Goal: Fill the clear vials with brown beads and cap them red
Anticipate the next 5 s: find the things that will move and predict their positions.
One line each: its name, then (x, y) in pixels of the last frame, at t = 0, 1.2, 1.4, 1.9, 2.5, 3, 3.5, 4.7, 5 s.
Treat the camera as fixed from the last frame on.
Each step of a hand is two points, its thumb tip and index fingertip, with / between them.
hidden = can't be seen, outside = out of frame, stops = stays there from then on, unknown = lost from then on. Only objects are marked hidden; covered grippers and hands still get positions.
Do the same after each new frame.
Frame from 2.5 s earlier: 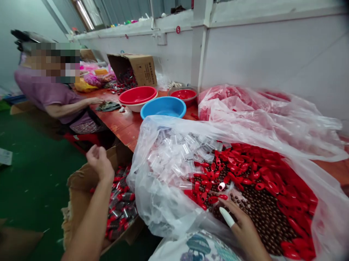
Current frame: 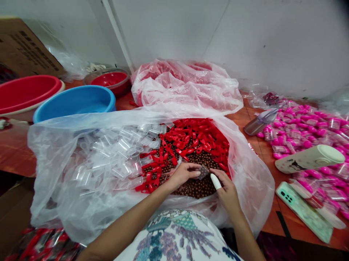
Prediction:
clear plastic vial: (201, 173) (173, 168) (177, 170) (179, 174) (182, 179) (182, 185) (180, 185) (179, 190) (169, 190)
red plastic cap: hidden hidden (197, 159) (188, 168) (187, 170) (184, 172) (181, 175) (182, 180) (170, 180)
left hand: (201, 175)/(202, 167) (173, 174)/(174, 161) (177, 175)/(180, 165) (185, 179)/(187, 170) (186, 180)/(187, 169) (179, 170)/(183, 172) (178, 169)/(185, 166) (175, 168)/(182, 169) (153, 152)/(155, 143)
right hand: (215, 178)/(210, 170) (198, 160)/(198, 154) (199, 161)/(199, 158) (190, 175)/(187, 165) (184, 185)/(188, 165) (182, 188)/(181, 171) (189, 183)/(189, 173) (180, 196)/(182, 177) (169, 203)/(173, 173)

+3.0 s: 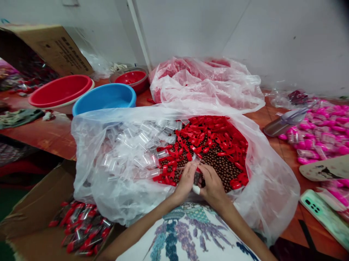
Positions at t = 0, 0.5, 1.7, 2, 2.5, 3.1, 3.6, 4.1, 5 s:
clear plastic vial: (197, 178) (195, 178) (195, 183) (185, 182) hidden hidden hidden hidden hidden
red plastic cap: (200, 167) (197, 169) (197, 174) (186, 173) hidden hidden hidden hidden hidden
clear plastic vial: hidden hidden hidden hidden (201, 165) (195, 172) (193, 176) (195, 174) (216, 164)
left hand: (196, 163)/(199, 166) (194, 163)/(200, 161) (191, 161)/(197, 163) (170, 145)/(172, 138) (199, 167)/(201, 151) (197, 178)/(193, 171) (192, 185)/(189, 179) (198, 177)/(199, 170) (216, 167)/(216, 162)
right hand: (197, 181)/(198, 165) (205, 178)/(204, 168) (196, 188)/(197, 171) (185, 194)/(189, 167) (201, 173)/(203, 159) (204, 169)/(203, 170) (203, 175)/(203, 176) (221, 152)/(227, 138) (246, 178)/(242, 170)

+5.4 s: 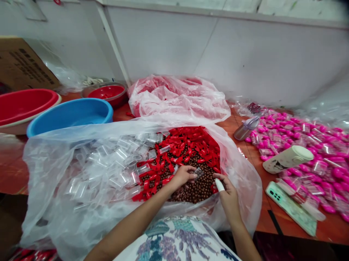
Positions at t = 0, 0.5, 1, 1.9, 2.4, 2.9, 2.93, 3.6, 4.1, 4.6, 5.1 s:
clear plastic vial: (197, 173) (196, 177) (189, 175) (181, 181) (182, 178) (183, 177) (184, 177) (184, 180) (178, 191) (181, 195) (167, 197)
red plastic cap: hidden hidden hidden hidden hidden (199, 169) (198, 170) (188, 174) (179, 181) (181, 184) (166, 185)
left hand: (199, 177)/(199, 172) (196, 182)/(197, 175) (189, 181)/(190, 173) (178, 185)/(183, 178) (181, 181)/(184, 175) (183, 179)/(184, 174) (184, 180)/(185, 173) (186, 181)/(186, 175) (178, 172)/(188, 179) (179, 176)/(187, 185) (148, 160)/(156, 154)
right hand: (218, 184)/(214, 175) (211, 181)/(208, 174) (199, 177)/(191, 167) (191, 181)/(183, 171) (210, 169)/(203, 158) (200, 167)/(198, 162) (199, 167)/(198, 162) (187, 188)/(187, 169) (182, 196)/(182, 177) (182, 198)/(179, 179) (172, 206)/(170, 182)

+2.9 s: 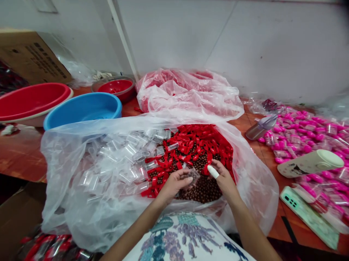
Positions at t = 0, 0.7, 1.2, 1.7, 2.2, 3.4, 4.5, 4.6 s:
clear plastic vial: (193, 176) (192, 179) (186, 190) (189, 194) (176, 195) stops
red plastic cap: (208, 170) (196, 173) (188, 180) (190, 183) (175, 183) hidden hidden hidden
left hand: (193, 179)/(194, 172) (195, 181)/(195, 174) (187, 171)/(197, 179) (188, 175)/(196, 184) (157, 157)/(164, 151) (206, 166)/(202, 164) (205, 169)/(203, 162) (205, 168)/(204, 162)
right hand: (210, 167)/(207, 161) (195, 187)/(197, 168) (191, 195)/(191, 176) (191, 197)/(188, 178) (180, 204)/(178, 180) (226, 182)/(226, 173) (220, 180)/(221, 171) (220, 180)/(221, 171)

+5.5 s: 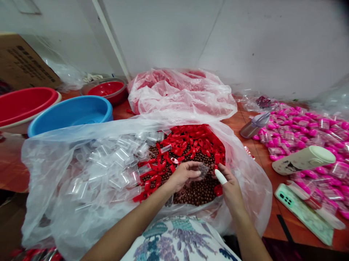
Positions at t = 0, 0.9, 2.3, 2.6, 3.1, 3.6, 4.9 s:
clear plastic vial: (201, 171) (192, 177) (189, 179) (188, 180) (188, 181) (188, 182) (193, 191)
red plastic cap: hidden hidden (191, 174) (186, 177) (186, 176) (185, 176) (189, 183)
left hand: (202, 174)/(203, 165) (188, 183)/(192, 172) (185, 185)/(187, 173) (185, 185)/(187, 174) (186, 185)/(188, 174) (187, 186)/(188, 175) (191, 191)/(189, 175)
right hand: (217, 172)/(216, 164) (207, 170)/(202, 162) (205, 180)/(199, 169) (204, 185)/(194, 177) (200, 190)/(193, 174) (190, 191)/(190, 173) (187, 200)/(193, 174)

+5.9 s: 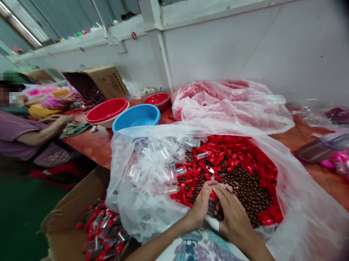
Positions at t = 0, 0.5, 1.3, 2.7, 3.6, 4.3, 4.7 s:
clear plastic vial: (213, 206) (201, 203) stops
red plastic cap: (214, 194) (210, 204) stops
clear plastic vial: hidden hidden (230, 181) (241, 184) (228, 187) (225, 190) (216, 187)
left hand: (212, 187)/(219, 183) (200, 165)/(202, 163) (231, 183)/(232, 180) (241, 191)/(241, 180) (223, 193)/(231, 183) (222, 196)/(229, 186) (212, 192)/(217, 182)
right hand: (217, 212)/(214, 188) (199, 215)/(200, 186) (267, 205)/(257, 190) (257, 192)/(246, 180) (239, 193)/(237, 188) (233, 195)/(229, 186) (238, 183)/(232, 181)

